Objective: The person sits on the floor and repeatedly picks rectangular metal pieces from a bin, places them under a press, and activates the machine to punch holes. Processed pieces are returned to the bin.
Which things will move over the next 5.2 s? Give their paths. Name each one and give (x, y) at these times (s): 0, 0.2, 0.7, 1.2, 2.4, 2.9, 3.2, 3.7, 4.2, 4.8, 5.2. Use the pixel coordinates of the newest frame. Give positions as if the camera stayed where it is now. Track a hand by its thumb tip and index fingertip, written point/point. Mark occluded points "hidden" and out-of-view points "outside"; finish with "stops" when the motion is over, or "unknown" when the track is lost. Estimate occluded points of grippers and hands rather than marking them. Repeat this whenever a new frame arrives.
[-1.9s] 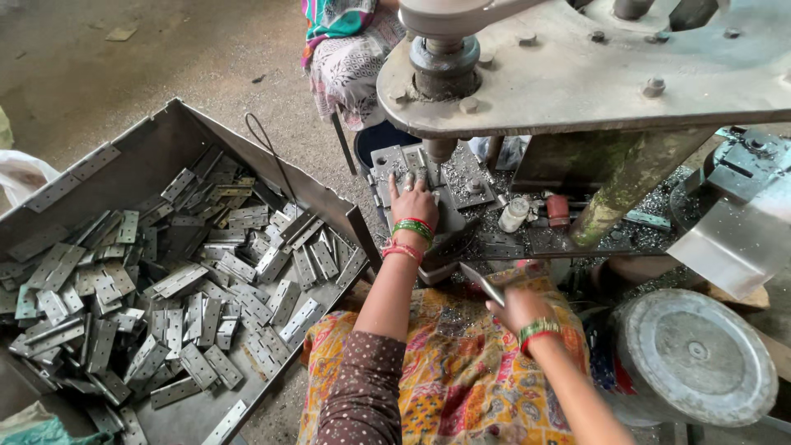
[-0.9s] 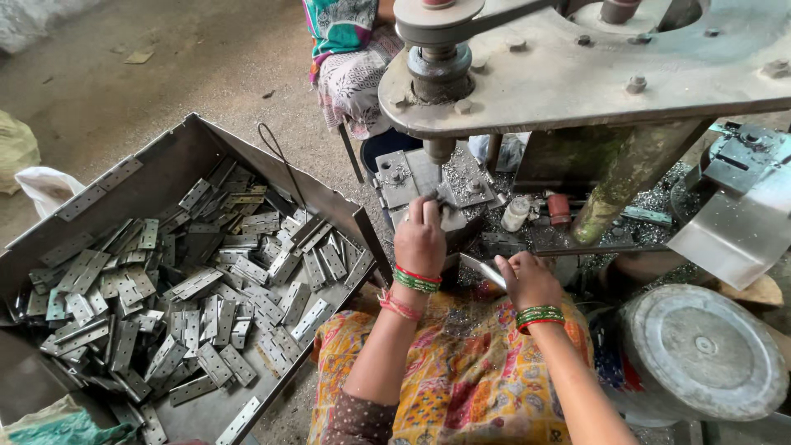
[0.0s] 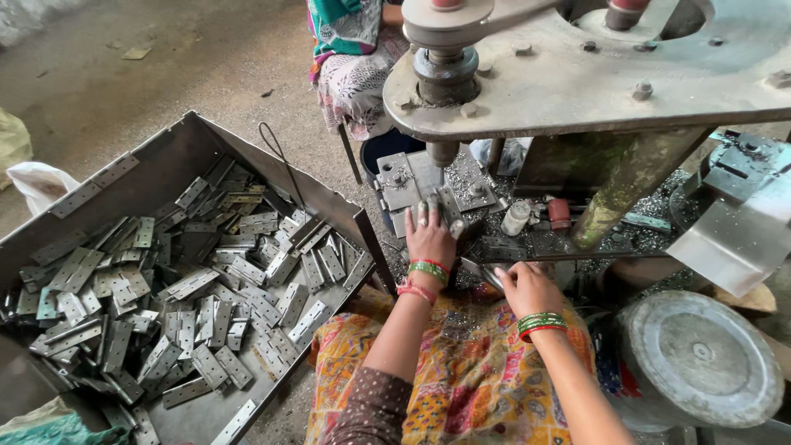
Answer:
metal press lever handle: (486, 274) (482, 274) (483, 274) (483, 281) (498, 282) (503, 277) (506, 275) (503, 276) (500, 281) (485, 284) (481, 276)
steel hinge with holes: (434, 206) (429, 199) (427, 192) (423, 188) (423, 171) stops
steel hinge with holes: (292, 305) (292, 305) (292, 305) (292, 305) (292, 305) (288, 299) (286, 296) (282, 291) (282, 311) (432, 219) (427, 205)
left hand: (447, 230)/(441, 211) (442, 219)/(436, 210) (439, 213)/(436, 208) (435, 213)/(432, 206) (380, 266)/(376, 248) (300, 282)/(309, 273) (296, 282)/(307, 275) (288, 284)/(302, 275) (280, 310)/(290, 309) (449, 239)/(448, 232) (441, 229)/(437, 223)
right hand: (498, 269)/(514, 276) (495, 278)/(512, 285) (495, 303)/(510, 298) (488, 306)/(513, 303) (501, 300)/(519, 299) (502, 297)/(528, 302) (505, 296)/(534, 303) (503, 296)/(530, 299) (502, 302)/(527, 303) (487, 306)/(508, 302) (486, 299)/(506, 298)

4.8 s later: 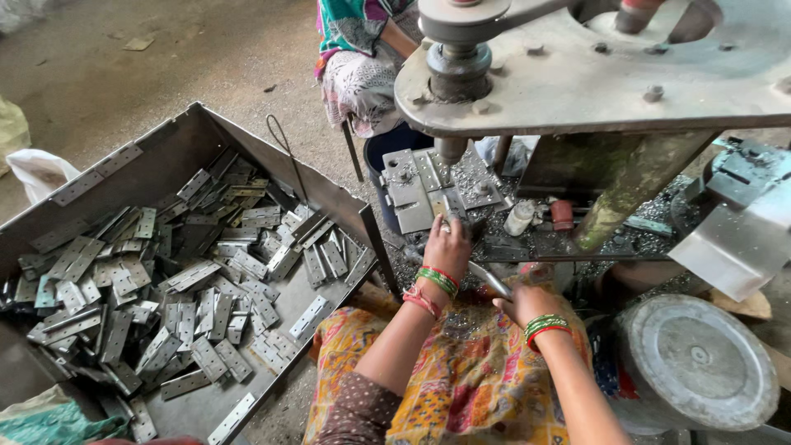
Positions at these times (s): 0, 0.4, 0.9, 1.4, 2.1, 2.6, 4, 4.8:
metal press lever handle: (492, 281) (489, 273) (489, 277) (492, 297) (491, 271) stops
steel hinge with holes: (431, 169) (431, 165) (429, 162) (427, 166) (426, 151) hidden hidden hidden
steel hinge with holes: (445, 213) (439, 198) (438, 196) (435, 199) (433, 181) (429, 177) (436, 213) (441, 198)
left hand: (459, 234)/(458, 227) (451, 224)/(446, 218) (451, 219)/(446, 214) (453, 222)/(449, 222) (443, 205)/(442, 205) (442, 207)/(443, 208) (451, 229)/(436, 209) (455, 221)/(446, 204)
right hand: (494, 303)/(515, 300) (493, 295)/(512, 295) (497, 298)/(515, 297) (496, 315)/(513, 317) (498, 296)/(518, 296) (496, 301)/(517, 302) (507, 274)/(519, 279) (501, 288)/(517, 287)

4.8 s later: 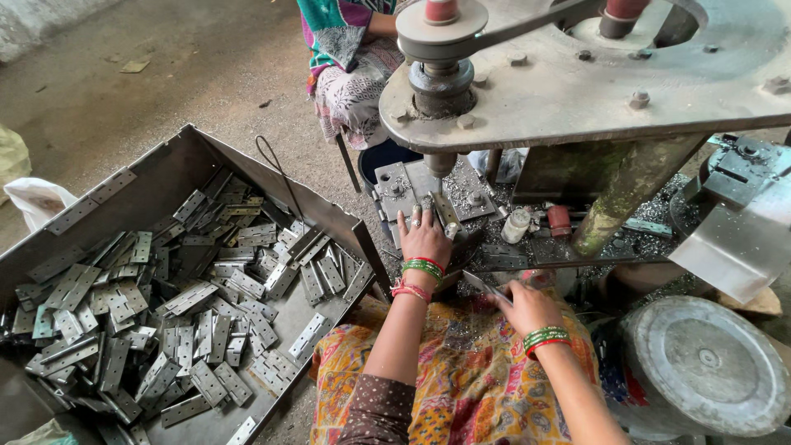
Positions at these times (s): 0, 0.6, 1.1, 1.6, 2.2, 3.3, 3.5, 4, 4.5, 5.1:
metal press lever handle: (486, 287) (484, 288) (485, 286) (487, 285) (502, 296) (494, 293) stops
steel hinge with holes: (429, 210) (424, 203) (423, 195) (422, 190) (426, 185) (426, 185) (426, 185) (426, 185) (421, 170) (418, 157)
steel hinge with holes: hidden hidden hidden hidden hidden (271, 280) (350, 236) (442, 231) (431, 207) (427, 192)
left hand: (445, 232)/(435, 215) (438, 223)/(434, 224) (432, 218)/(430, 214) (434, 219)/(434, 218) (383, 280)/(382, 258) (283, 300)/(277, 281) (347, 241)/(346, 222) (457, 258)/(448, 244) (444, 239)/(439, 232) (440, 226)/(439, 225)
right hand: (495, 297)/(511, 296) (493, 312)/(508, 309) (495, 313)/(512, 313) (495, 309)/(514, 310) (499, 313)/(526, 315) (495, 312)/(521, 312) (493, 313)/(519, 312) (496, 313)/(514, 310) (498, 326)/(516, 330) (497, 324)/(512, 331)

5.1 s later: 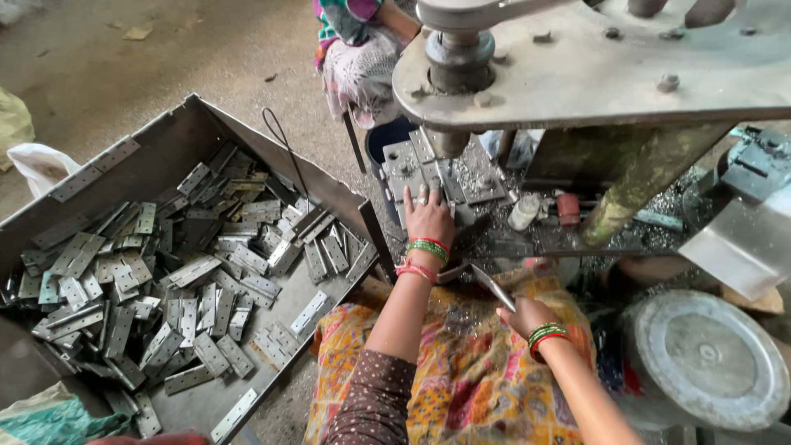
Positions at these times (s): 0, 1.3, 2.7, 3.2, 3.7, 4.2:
steel hinge with holes: (434, 182) (438, 204) (438, 207) (436, 202) (435, 202) (434, 192)
left hand: (445, 217)/(444, 216) (454, 239)/(450, 234) (452, 226)/(443, 212) (449, 223)/(443, 215) (447, 222)/(447, 218) (445, 216)/(443, 211)
right hand: (498, 317)/(513, 325) (502, 283)/(521, 287) (498, 294)/(514, 293) (500, 308)/(514, 309) stops

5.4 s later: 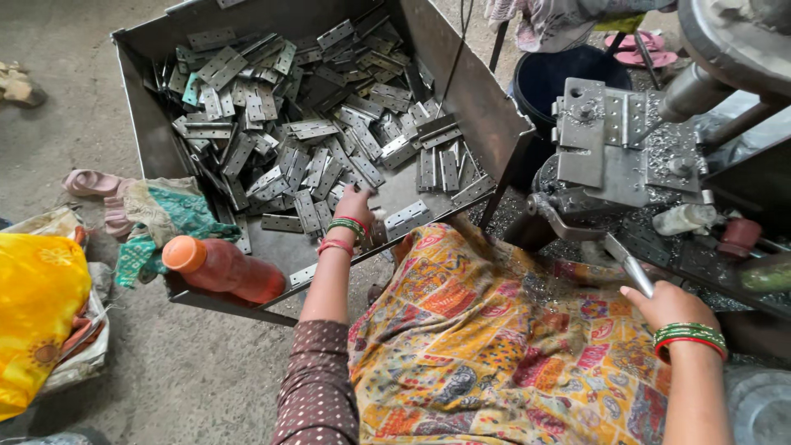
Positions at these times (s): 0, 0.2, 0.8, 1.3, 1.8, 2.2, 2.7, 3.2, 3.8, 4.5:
metal press lever handle: (632, 268) (634, 267) (616, 268) (617, 268) (607, 285) (611, 274) (614, 268) (614, 268) (612, 267) (603, 290)
steel hinge with holes: (624, 119) (624, 119) (624, 119) (624, 119) (626, 114) (634, 108) (633, 102) (636, 94) hidden hidden
steel hinge with holes: (368, 222) (378, 220) (611, 171) (611, 182) (604, 164) (615, 158) (614, 150) (615, 138) (613, 132) (615, 120)
left hand: (376, 213)/(367, 195) (377, 225)/(383, 213) (593, 212)/(610, 200) (618, 222)/(597, 206) (610, 197)/(599, 191) (615, 191)/(607, 184) (612, 182)/(606, 178) (606, 173)/(603, 172) (609, 168)/(603, 165) (618, 160)/(605, 159)
right hand: (624, 290)/(653, 301) (626, 290)/(651, 300) (610, 292)/(629, 299) (615, 296)/(632, 300) (602, 310)/(616, 321) (606, 300)/(623, 308) (606, 295)/(624, 306) (610, 297)/(625, 307) (606, 292)/(625, 306) (601, 308)/(613, 318)

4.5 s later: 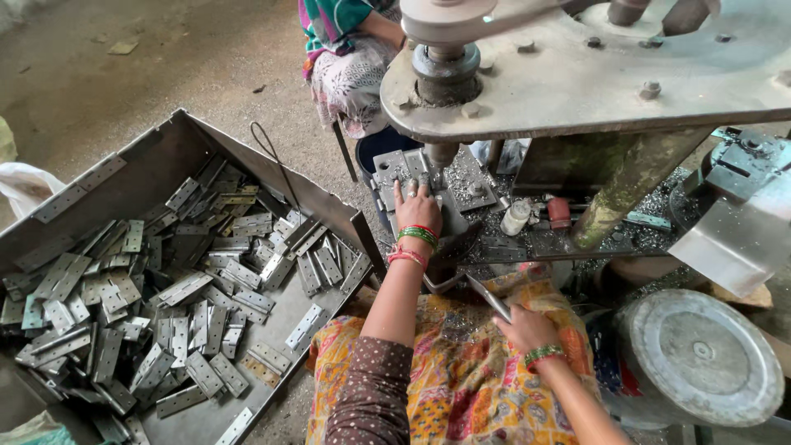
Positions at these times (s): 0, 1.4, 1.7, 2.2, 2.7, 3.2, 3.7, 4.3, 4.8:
metal press lever handle: (491, 298) (491, 277) (491, 276) (484, 275) (483, 274) (486, 293) (488, 285) (487, 294) (500, 293)
steel hinge with holes: (420, 172) (425, 211) (425, 217) (431, 201) (430, 202) (429, 202) (426, 182) (422, 183) (433, 168)
left hand: (437, 199)/(431, 201) (435, 225)/(435, 209) (432, 240)/(418, 216) (444, 223)/(437, 219) (446, 220)/(435, 217) (446, 219)/(439, 216) (442, 214)/(437, 211) (436, 212)/(434, 214) (435, 221)/(438, 221)
right hand: (495, 314)/(510, 317) (505, 261)/(524, 256) (505, 261)/(523, 256) (497, 274)/(516, 267) (487, 297)/(507, 297) (490, 311)/(506, 313) (494, 311)/(510, 314) (489, 313)/(510, 318) (498, 312)/(516, 309)

